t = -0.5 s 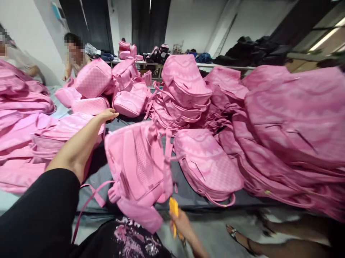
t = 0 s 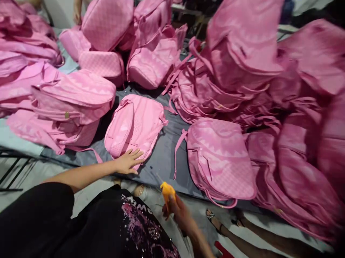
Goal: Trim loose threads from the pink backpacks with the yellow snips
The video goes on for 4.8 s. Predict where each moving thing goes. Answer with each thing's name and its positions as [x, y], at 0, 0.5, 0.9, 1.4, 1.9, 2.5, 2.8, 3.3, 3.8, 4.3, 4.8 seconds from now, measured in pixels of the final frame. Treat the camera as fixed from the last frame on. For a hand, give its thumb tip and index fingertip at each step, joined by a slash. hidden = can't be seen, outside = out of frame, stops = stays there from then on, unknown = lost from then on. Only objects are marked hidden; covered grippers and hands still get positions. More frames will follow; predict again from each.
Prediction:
yellow hand tool with metal tip: [168, 192] [144, 124] [141, 125] [164, 129] [176, 149] [147, 178] [142, 177] [142, 171] [147, 176] [141, 203] [130, 185]
small pink shark-print backpack: [135, 129] [128, 136] [128, 134] [130, 131] [131, 135] [135, 134] [134, 133] [135, 132] stops
left hand: [139, 175]/[145, 161] [105, 139]/[109, 143] [105, 135]/[109, 137] [141, 167]/[144, 151] [136, 150]/[138, 148] [109, 138]/[111, 142] [109, 136]/[115, 141] [108, 134]/[119, 140] [107, 133]/[122, 139] [112, 134]/[125, 140] [129, 167]/[138, 153]
right hand: [166, 192]/[160, 197] [142, 129]/[145, 133] [134, 135]/[140, 143] [157, 138]/[163, 142] [171, 153]/[175, 155] [146, 182]/[151, 185] [138, 180]/[142, 182] [141, 174]/[145, 177] [143, 178]/[147, 181] [136, 199]/[140, 203] [126, 189]/[129, 192]

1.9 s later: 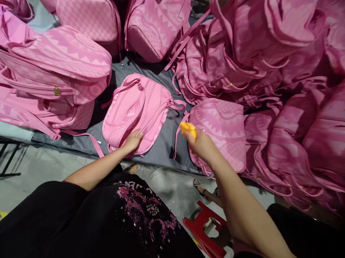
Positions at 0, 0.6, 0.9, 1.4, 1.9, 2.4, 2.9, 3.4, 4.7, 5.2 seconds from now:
yellow hand tool with metal tip: [188, 129] [154, 157] [148, 156] [147, 151] [153, 156] [149, 179] [137, 164] [140, 162] hidden [152, 169]
small pink shark-print backpack: [136, 115] [141, 113] [141, 112] [141, 111] [141, 110] [142, 108] [141, 109] [146, 108] hidden [160, 134]
left hand: [142, 131]/[144, 129] [112, 118]/[115, 123] [112, 116]/[119, 122] [110, 114]/[123, 120] [109, 112]/[127, 119] [115, 114]/[130, 121] [135, 148]/[145, 134] [143, 132]/[155, 124] unknown
right hand: [183, 134]/[185, 136] [153, 161]/[157, 163] [145, 160]/[148, 161] [147, 154]/[150, 156] [150, 158]/[153, 160] [144, 176]/[147, 179] [133, 168]/[136, 170] [138, 166]/[140, 166] unknown

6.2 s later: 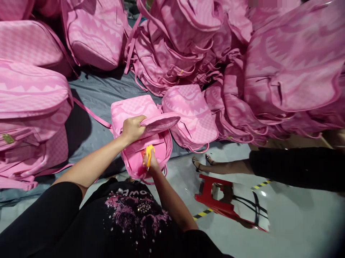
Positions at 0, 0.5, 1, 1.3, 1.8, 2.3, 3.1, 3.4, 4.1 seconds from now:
yellow hand tool with metal tip: [149, 153] [146, 157] [172, 156] [172, 138] [151, 139] [164, 142] [158, 140] [156, 140] hidden
small pink shark-print backpack: [141, 135] [144, 134] [144, 131] [146, 134] [149, 134] [145, 131] [148, 143] [121, 154] [222, 95]
left hand: [142, 124]/[147, 122] [145, 125]/[152, 121] [145, 125]/[150, 119] [141, 107]/[138, 105] [144, 117]/[142, 112] [142, 167]/[141, 169] [132, 157]/[128, 149] [117, 183]/[112, 171] [206, 116]/[189, 107]
right hand: [149, 148]/[143, 157] [147, 153]/[145, 161] [166, 155]/[173, 161] [168, 137]/[171, 144] [147, 138]/[153, 144] [159, 140]/[169, 142] [171, 147]/[168, 148] [157, 146]/[156, 141] unknown

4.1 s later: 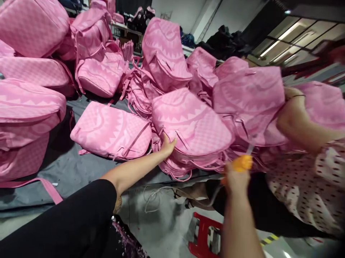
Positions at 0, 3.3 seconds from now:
small pink shark-print backpack: [190, 125] [180, 128]
small pink shark-print backpack: [112, 131] [93, 152]
left hand: [175, 142]/[164, 132] [88, 166]/[90, 150]

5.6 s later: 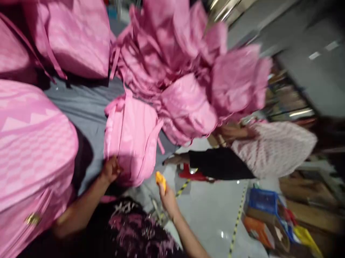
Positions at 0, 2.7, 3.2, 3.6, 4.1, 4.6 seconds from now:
yellow hand tool with metal tip: [161, 181] hidden [170, 171] [149, 177] [182, 179] [175, 161]
small pink shark-print backpack: [131, 140] [139, 157] [137, 153] [143, 156] [148, 153] [149, 155]
left hand: [116, 154]/[114, 166] [142, 148]/[143, 148] [140, 141]/[136, 148] [151, 143]/[146, 148] [162, 150]/[157, 151] [164, 152]/[158, 155]
right hand: [160, 182]/[156, 182] [149, 183]/[151, 182] [166, 170]/[171, 173] [154, 172]/[151, 183] [178, 181]/[178, 184] [176, 164]/[177, 163]

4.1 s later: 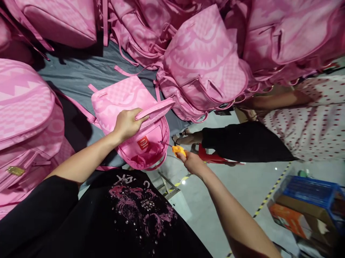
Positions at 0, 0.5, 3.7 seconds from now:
yellow hand tool with metal tip: [179, 151] [172, 132] hidden
small pink shark-print backpack: [132, 120] [132, 122] [237, 46]
left hand: [147, 116]/[144, 119] [149, 118]/[144, 122] [211, 60]/[187, 57]
right hand: [173, 152]/[174, 156] [172, 135]/[175, 135] unknown

